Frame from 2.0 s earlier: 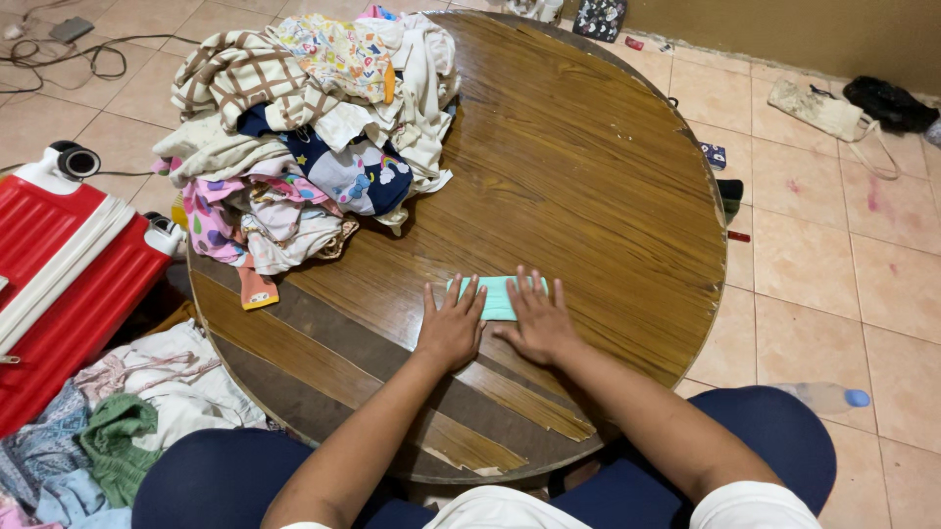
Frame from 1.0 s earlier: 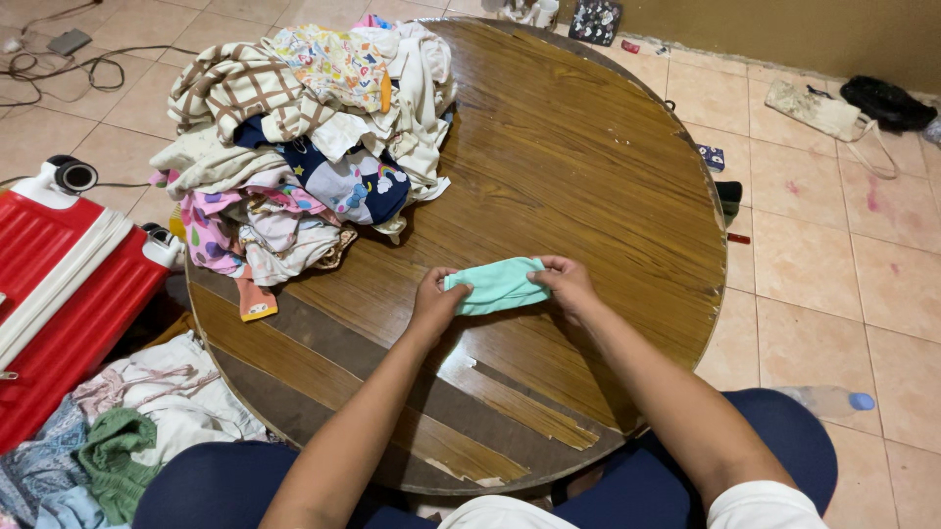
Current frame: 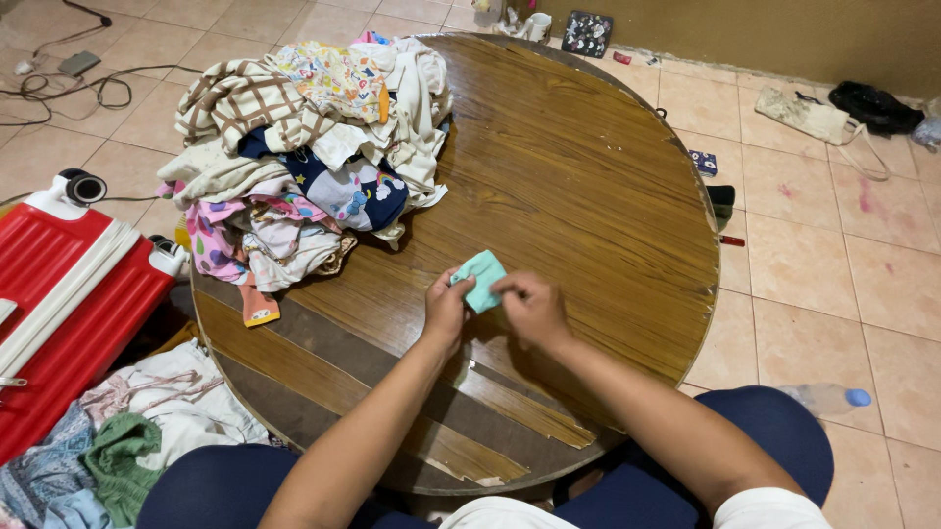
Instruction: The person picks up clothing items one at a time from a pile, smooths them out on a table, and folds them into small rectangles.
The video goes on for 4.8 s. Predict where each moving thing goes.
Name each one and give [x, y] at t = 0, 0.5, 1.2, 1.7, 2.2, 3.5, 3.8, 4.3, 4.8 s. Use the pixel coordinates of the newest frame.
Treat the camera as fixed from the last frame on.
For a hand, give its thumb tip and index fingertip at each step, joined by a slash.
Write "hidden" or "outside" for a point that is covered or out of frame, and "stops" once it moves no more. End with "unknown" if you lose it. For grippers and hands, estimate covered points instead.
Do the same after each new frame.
small mint green garment: [479, 281] [510, 278] [514, 288] [627, 232] [646, 182] [648, 136] stops
left hand: [472, 276]/[475, 268] [463, 269]/[459, 262] [506, 320]/[487, 263] [533, 273]/[524, 236] [562, 194]/[555, 170] [512, 262]/[510, 235] [473, 304]/[477, 279] [368, 304]/[361, 287] [296, 223]/[283, 202]
right hand: [508, 291]/[495, 282] [517, 271]/[512, 269] [530, 275]/[517, 270] [641, 219]/[636, 219] [665, 173]/[662, 175] [529, 245]/[546, 223] [517, 281]/[534, 257] [501, 322]/[499, 312] [388, 258]/[383, 240]

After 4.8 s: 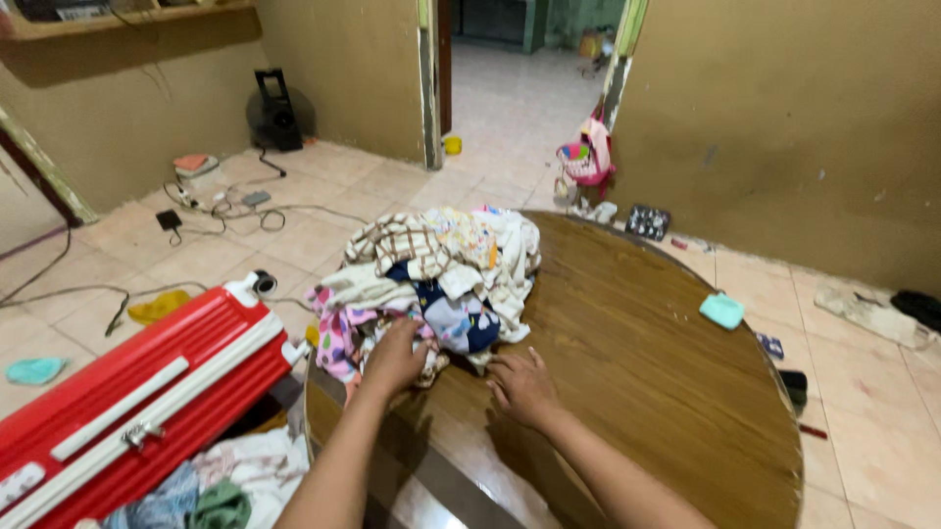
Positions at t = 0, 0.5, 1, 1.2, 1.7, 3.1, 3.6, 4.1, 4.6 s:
patterned baby briefs with orange trim: [466, 235] [466, 235] [452, 230] [443, 276] [516, 369] [604, 447] [603, 442] [606, 435] [584, 435]
left hand: [427, 342]/[420, 324] [426, 326]/[418, 296] [422, 323]/[409, 289] [433, 313]/[405, 275] [479, 351]/[477, 346] [549, 404]/[540, 368] [568, 463]/[577, 437] [557, 453]/[563, 426] [552, 453]/[534, 457]
right hand: [492, 385]/[490, 369] [445, 277]/[443, 257] [455, 266]/[447, 249] [454, 298]/[451, 286] [571, 353]/[556, 347] [682, 398]/[690, 367] [607, 471]/[613, 432] [620, 456]/[615, 438] [624, 471]/[617, 473]

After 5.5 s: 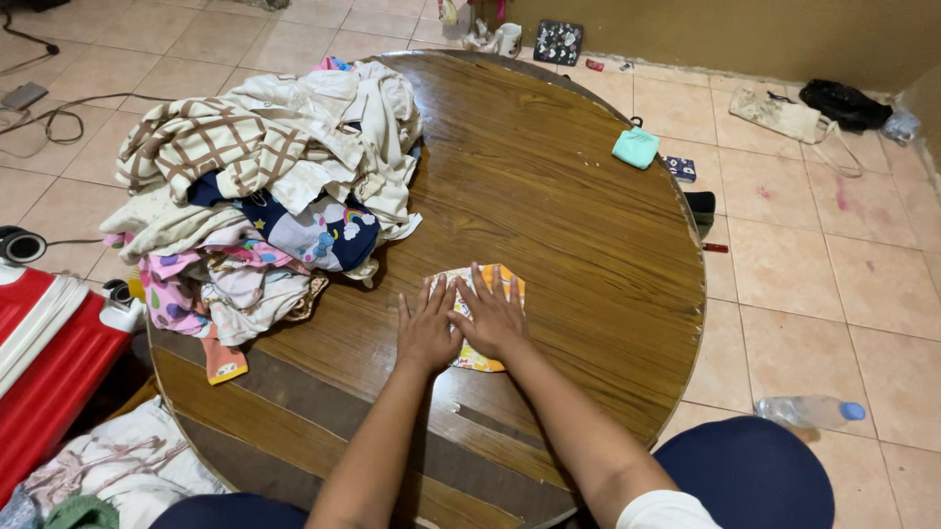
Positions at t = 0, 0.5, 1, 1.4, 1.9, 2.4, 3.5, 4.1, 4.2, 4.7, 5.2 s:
patterned baby briefs with orange trim: [476, 313] [474, 316] [473, 329] [468, 330] [463, 331] [462, 341] [469, 343] [462, 343] [462, 341] [466, 340] [467, 354]
left hand: [459, 321]/[452, 281] [471, 326]/[444, 283] [436, 328]/[422, 291] [446, 381]/[446, 370] [442, 369]/[439, 357] [436, 351]/[424, 345] [441, 363]/[431, 342] [452, 368]/[437, 331] [451, 367]/[435, 329] [425, 328]/[419, 318] [430, 343]/[426, 336]
right hand: [450, 315]/[461, 278] [506, 297]/[530, 263] [556, 298]/[558, 294] [495, 374]/[500, 354] [490, 374]/[493, 354] [494, 341]/[498, 329] [515, 331]/[516, 323] [456, 370]/[472, 324] [465, 355]/[481, 313] [484, 307]/[484, 284] [503, 324]/[501, 319]

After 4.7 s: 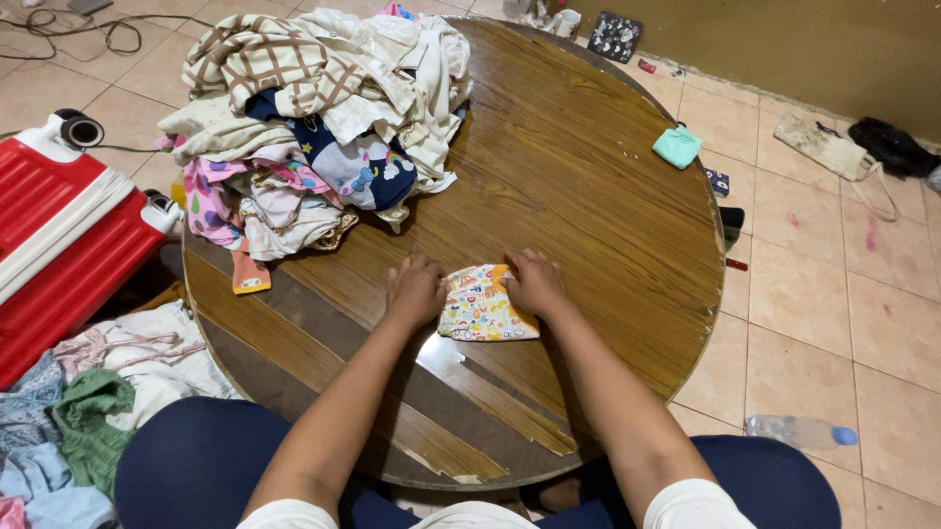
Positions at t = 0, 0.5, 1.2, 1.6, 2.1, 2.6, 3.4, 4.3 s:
left hand: [446, 287]/[441, 278] [450, 301]/[448, 294] [454, 329]/[451, 325] [457, 332]/[456, 320] [431, 302]/[441, 280] [443, 313]/[456, 287] [461, 329]/[466, 314] [476, 313]/[475, 317]
right hand: [505, 278]/[508, 256] [521, 296]/[520, 291] [510, 319]/[516, 313] [459, 357]/[469, 309] [501, 321]/[511, 298] [501, 336]/[484, 318] [496, 320]/[491, 312] [495, 301]/[490, 301]

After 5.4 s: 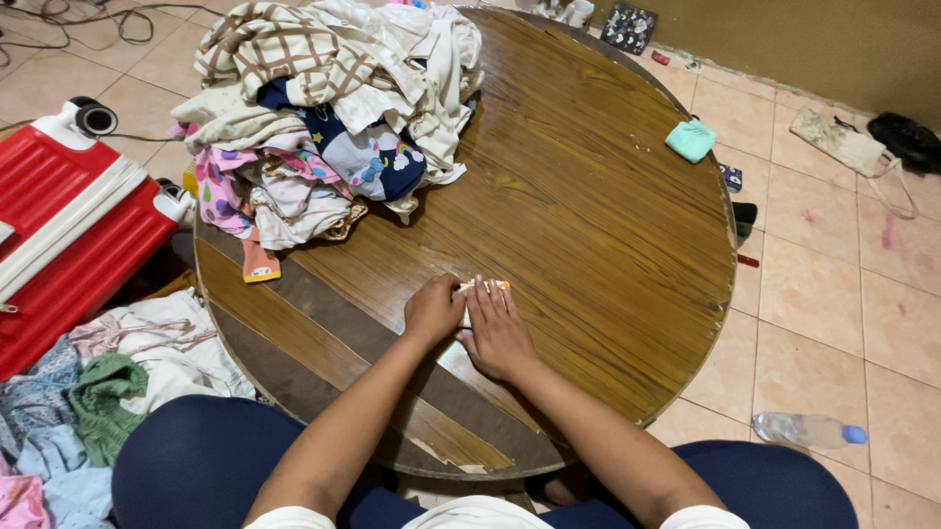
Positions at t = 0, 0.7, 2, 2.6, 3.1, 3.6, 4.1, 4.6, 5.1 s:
patterned baby briefs with orange trim: [482, 301] [493, 280] [493, 302] [491, 275] [492, 279] [529, 264] [598, 220] [707, 189] [713, 133]
left hand: [462, 292]/[456, 282] [483, 271]/[483, 270] [479, 265]/[488, 287] [464, 250]/[495, 271] [483, 267]/[491, 258] [513, 246]/[525, 251] [580, 210]/[594, 218] [621, 194]/[614, 166] [618, 198]/[619, 171]
right hand: [456, 335]/[472, 286] [523, 259]/[498, 259] [518, 268]/[499, 282] [502, 288]/[499, 277] [505, 278]/[533, 239] [548, 247]/[528, 253] [606, 250]/[606, 211] [704, 195]/[703, 197] [659, 156]/[691, 140]

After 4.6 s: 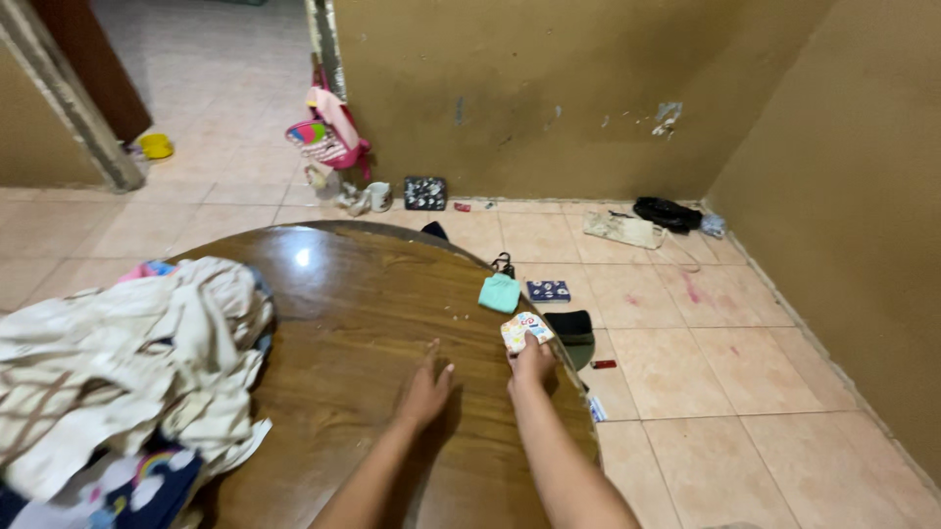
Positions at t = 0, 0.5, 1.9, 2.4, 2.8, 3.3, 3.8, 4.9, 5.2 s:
patterned baby briefs with orange trim: [525, 332] [506, 283] [492, 275] stops
navy garment with rainbow print: [110, 488] [110, 488] [110, 488] [110, 488] [85, 493] outside outside outside outside
left hand: [450, 369]/[433, 340] [450, 371]/[441, 342] outside outside outside outside outside outside outside
right hand: [528, 334]/[530, 332] [473, 313]/[496, 285] [204, 500]/[204, 460] outside/[108, 492] outside/[55, 521] [141, 517]/[116, 528] outside outside outside

